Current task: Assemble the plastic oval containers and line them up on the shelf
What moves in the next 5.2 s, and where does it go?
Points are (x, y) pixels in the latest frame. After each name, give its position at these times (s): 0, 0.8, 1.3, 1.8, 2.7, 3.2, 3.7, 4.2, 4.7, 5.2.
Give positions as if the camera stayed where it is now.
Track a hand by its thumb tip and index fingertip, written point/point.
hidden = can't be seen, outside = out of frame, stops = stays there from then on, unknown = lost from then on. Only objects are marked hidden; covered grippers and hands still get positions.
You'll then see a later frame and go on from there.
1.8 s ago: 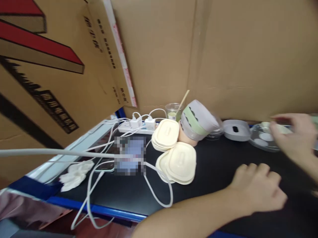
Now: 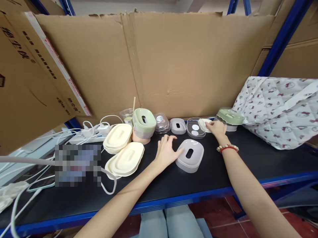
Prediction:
lilac slotted oval tray: (190, 155) (165, 123) (164, 125) (173, 134) (175, 143) (170, 138) (167, 139) (169, 139) (172, 143) (174, 143)
cream oval base: (205, 125) (180, 117) (165, 125) (174, 134) (174, 141) (173, 140) (172, 139) (170, 138) (172, 142) (175, 142)
clear oval lid with sticker: (196, 127) (196, 127) (196, 127) (196, 127) (196, 125) (171, 134) (168, 132) (169, 135) (172, 140) (174, 140)
left hand: (181, 148)/(178, 145) (154, 127)/(150, 118) (159, 123)/(157, 119) (172, 130)/(170, 134) (169, 134)/(172, 138) (162, 127)/(171, 130) (155, 129)/(162, 128) (165, 128)/(168, 130) (164, 125)/(168, 128) (164, 126)/(170, 131)
right hand: (205, 124)/(206, 127) (177, 116)/(175, 113) (169, 129)/(168, 122) (174, 118)/(173, 124) (194, 120)/(197, 115) (167, 133)/(163, 127) (163, 136)/(167, 123) (167, 129)/(171, 124) (167, 127)/(169, 131) (169, 128)/(166, 130)

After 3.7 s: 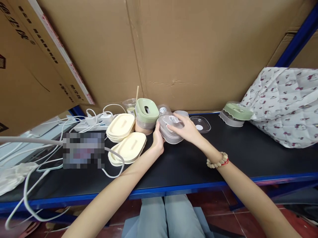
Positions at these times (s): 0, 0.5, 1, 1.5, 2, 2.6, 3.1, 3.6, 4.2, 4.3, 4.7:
lilac slotted oval tray: (170, 130) (172, 130) (175, 134) (178, 135) (177, 134) (217, 113) (213, 116) (218, 117) stops
clear oval lid with sticker: (171, 124) (171, 127) (175, 131) (177, 132) (177, 130) (218, 111) (213, 114) (218, 115) stops
lilac slotted oval tray: (182, 115) (182, 115) (182, 115) (182, 115) (182, 115) (182, 115) (182, 115) (182, 115) (183, 120) (183, 120) (182, 125)
left hand: (159, 120)/(165, 120) (168, 120)/(171, 122) (167, 117)/(171, 120) (167, 118)/(174, 123) (165, 119)/(172, 122) (165, 123)/(174, 124) (172, 128)/(175, 127) (171, 129)/(174, 130) (162, 121)/(161, 111) (158, 120)/(157, 111) (137, 121)/(120, 115)
right hand: (166, 127)/(170, 114) (170, 120)/(175, 116) (171, 119)/(173, 123) (172, 120)/(169, 122) (173, 121)/(170, 125) (225, 107)/(224, 109) (208, 118)/(207, 114) (179, 131)/(178, 122) (182, 126)/(180, 124) (182, 127)/(180, 126) (186, 135)/(185, 134)

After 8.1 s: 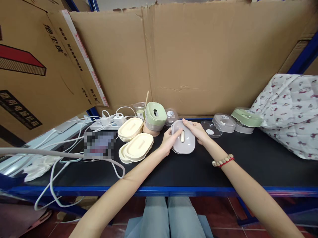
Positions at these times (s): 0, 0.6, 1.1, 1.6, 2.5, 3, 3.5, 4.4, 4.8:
lilac slotted oval tray: (183, 137) (183, 138) (182, 138) (180, 135) (183, 135) (185, 139) (195, 126) (204, 121) (206, 122)
clear oval lid with sticker: (211, 129) (207, 126) (195, 118) (180, 131) (184, 132) (185, 136) (195, 123) (204, 119) (206, 120)
left hand: (183, 128)/(181, 128) (177, 129)/(180, 131) (176, 127)/(181, 129) (180, 127)/(180, 126) (180, 123)/(183, 124) (180, 124)/(184, 127) (177, 123)/(186, 128) (165, 141)/(161, 131) (155, 143)/(148, 126)
right hand: (180, 119)/(179, 124) (194, 128)/(200, 126) (193, 117)/(198, 118) (183, 127)/(189, 136) (179, 124)/(178, 125) (181, 122)/(178, 128) (197, 121)/(192, 121) (202, 127)/(196, 125) (163, 133)/(158, 119)

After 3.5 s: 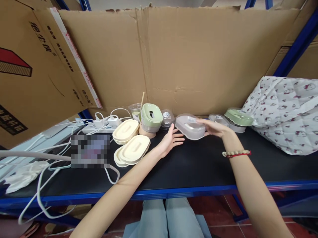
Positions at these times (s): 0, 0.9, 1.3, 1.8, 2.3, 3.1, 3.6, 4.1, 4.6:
lilac slotted oval tray: (190, 127) (199, 122) stops
clear oval lid with sticker: (191, 124) (199, 120) stops
green slotted oval tray: (152, 114) (152, 114) (152, 114) (165, 119) (181, 144) (192, 117) (177, 134) (178, 132) (178, 130)
cream oval base: (136, 149) (136, 149) (136, 149) (128, 151) (143, 148) (175, 139) (171, 143) (174, 135) (175, 130)
left hand: (173, 124)/(182, 129) (161, 142)/(158, 133) (151, 145)/(144, 128) (151, 144)/(135, 132) (162, 138)/(151, 130) (169, 126)/(169, 133) (163, 117)/(166, 122) (172, 120)/(167, 119) (172, 124)/(172, 125)
right hand: (192, 122)/(188, 122) (197, 128)/(192, 125) (159, 134)/(154, 121) (168, 130)/(166, 128) (179, 140)/(182, 136) (190, 111)/(191, 118) (177, 125)/(181, 128) (176, 125)/(176, 127) (179, 122)/(178, 120)

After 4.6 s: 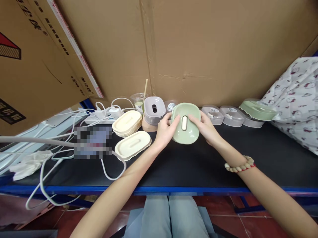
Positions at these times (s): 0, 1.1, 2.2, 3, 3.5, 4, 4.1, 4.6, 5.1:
green slotted oval tray: (185, 123) (187, 141) (187, 128) (189, 123) (187, 126) (188, 125) (189, 125) (188, 125) (195, 119)
cream oval base: (184, 123) (186, 140) (186, 129) (187, 123) (185, 125) (185, 125) (187, 126) (187, 126) (194, 119)
clear oval lid with sticker: (172, 106) (175, 109) (189, 125) (190, 121) (189, 123) (190, 122) (191, 123) (190, 121) (195, 116)
left hand: (179, 116)/(179, 117) (182, 130)/(186, 134) (186, 120)/(180, 120) (181, 117)/(184, 117) (177, 114)/(182, 115) (177, 113)/(183, 115) (179, 114)/(186, 118) (185, 115)/(187, 121) (174, 121)/(174, 112)
right hand: (187, 114)/(186, 112) (174, 109)/(173, 99) (189, 115)/(187, 119) (194, 114)/(195, 114) (193, 114)/(191, 118) (194, 113)/(191, 117) (195, 113)/(192, 118) (186, 127)/(184, 122) (197, 117)/(208, 111)

